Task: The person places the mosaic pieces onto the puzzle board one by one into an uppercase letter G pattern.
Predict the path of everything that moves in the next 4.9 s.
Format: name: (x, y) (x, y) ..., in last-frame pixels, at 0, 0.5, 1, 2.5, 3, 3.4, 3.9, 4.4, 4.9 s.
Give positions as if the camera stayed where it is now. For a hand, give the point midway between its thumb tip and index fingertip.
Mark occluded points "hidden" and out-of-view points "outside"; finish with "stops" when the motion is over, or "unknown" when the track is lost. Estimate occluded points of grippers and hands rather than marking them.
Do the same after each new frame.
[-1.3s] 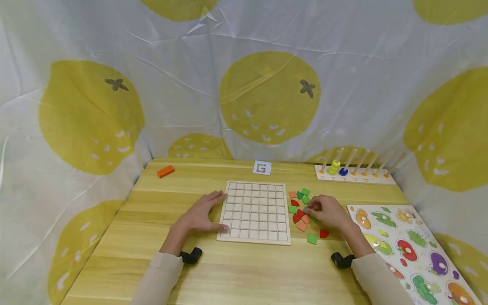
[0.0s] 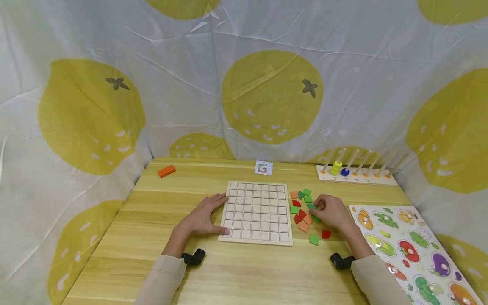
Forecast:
dark green quarter-circle tile: (311, 207) (307, 202) (285, 196) (241, 193) stops
right hand: (308, 210) (304, 205) (281, 199) (236, 194) (237, 193) (252, 191) (285, 190) (303, 200) (307, 204)

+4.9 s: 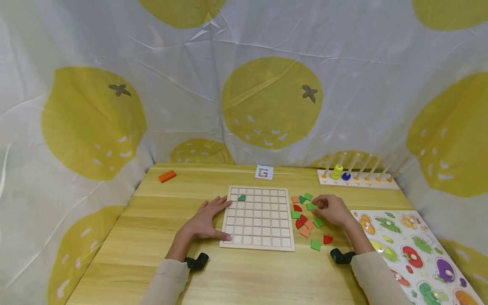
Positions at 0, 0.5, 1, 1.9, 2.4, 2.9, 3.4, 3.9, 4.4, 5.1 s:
light green square tile: (310, 207) (307, 203) (294, 198) (260, 195) (251, 197) stops
right hand: (308, 208) (305, 206) (291, 201) (257, 199) (248, 200) (246, 200) (246, 200) (256, 197) (280, 195) (291, 199)

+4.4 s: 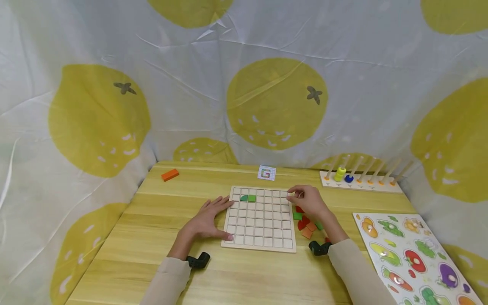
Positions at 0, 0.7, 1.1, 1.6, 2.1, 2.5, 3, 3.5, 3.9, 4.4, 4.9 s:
orange square tile: hidden (298, 201) (297, 200) (294, 198) (278, 198) (266, 197) (260, 198) stops
right hand: (283, 196) (294, 201) (293, 202) (289, 199) (273, 200) (261, 199) (256, 199) (254, 200) (259, 198) (277, 196) (294, 197)

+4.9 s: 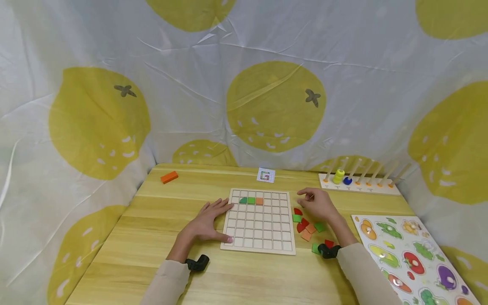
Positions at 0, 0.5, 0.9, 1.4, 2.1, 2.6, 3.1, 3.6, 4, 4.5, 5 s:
dark green quarter-circle tile: (304, 203) (304, 203) (300, 203) (300, 204) (293, 200) (278, 200) (269, 199) stops
right hand: (293, 198) (300, 202) (297, 206) (295, 207) (288, 203) (273, 202) (263, 202) (261, 203) (261, 203) (272, 199) (295, 198)

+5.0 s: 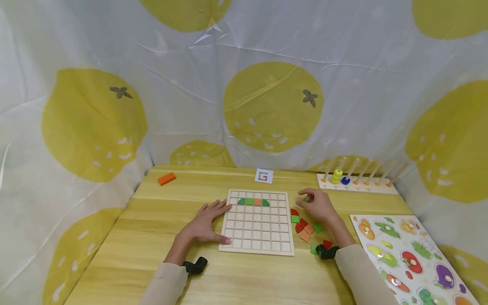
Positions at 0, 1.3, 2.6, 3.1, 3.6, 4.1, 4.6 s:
light green square tile: (307, 200) (303, 201) (251, 204) (243, 208) stops
right hand: (293, 199) (300, 202) (247, 206) (238, 208) (235, 209) (236, 208) (259, 206)

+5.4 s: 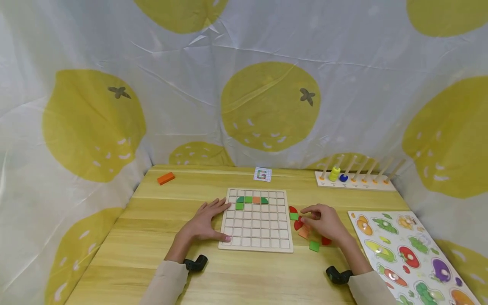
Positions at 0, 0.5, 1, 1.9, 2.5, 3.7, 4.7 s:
orange square tile: (307, 225) (309, 223) (309, 223) (293, 211) (266, 208) (239, 214) (239, 214)
right hand: (297, 218) (303, 222) (305, 225) (289, 215) (262, 212) (235, 216) (253, 212)

